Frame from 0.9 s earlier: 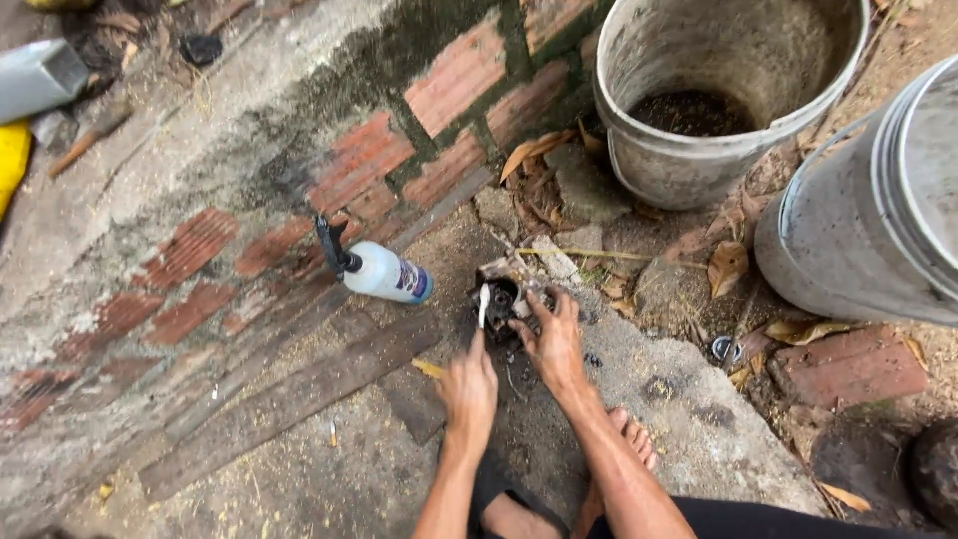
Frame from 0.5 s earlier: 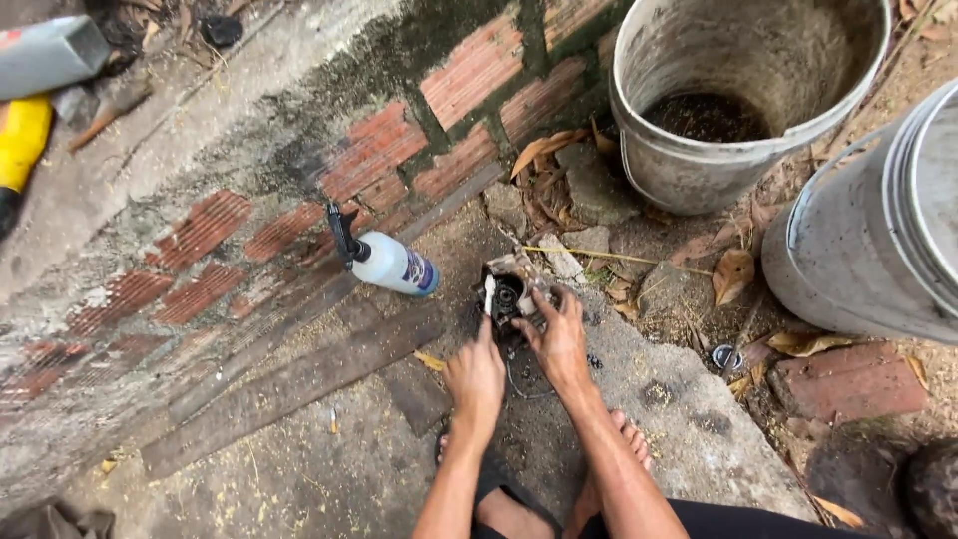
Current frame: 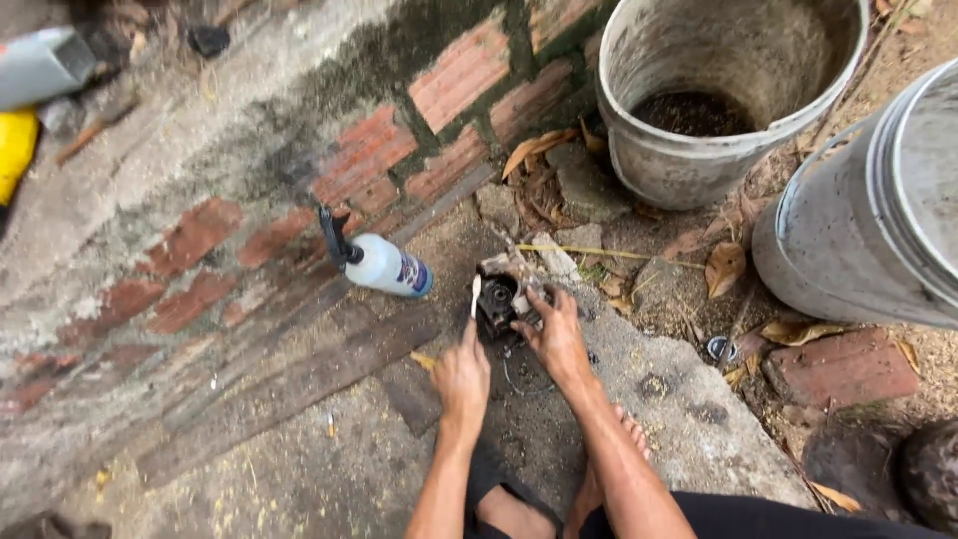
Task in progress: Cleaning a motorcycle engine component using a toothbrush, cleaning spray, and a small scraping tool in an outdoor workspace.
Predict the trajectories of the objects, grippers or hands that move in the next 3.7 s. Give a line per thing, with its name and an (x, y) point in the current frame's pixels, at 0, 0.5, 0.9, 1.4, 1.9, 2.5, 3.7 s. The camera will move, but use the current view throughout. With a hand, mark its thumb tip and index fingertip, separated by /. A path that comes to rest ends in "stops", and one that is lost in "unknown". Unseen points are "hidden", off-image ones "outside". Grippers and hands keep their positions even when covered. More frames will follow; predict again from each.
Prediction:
white toothbrush: (473, 304) (492, 344) (507, 327) (492, 346) (506, 344) (501, 336) (490, 334)
left hand: (480, 352)/(473, 330) (496, 380)/(491, 355) (497, 379)/(501, 348) (477, 386)/(494, 352) (492, 374)/(509, 346) (488, 369)/(506, 346) (469, 378)/(487, 347)

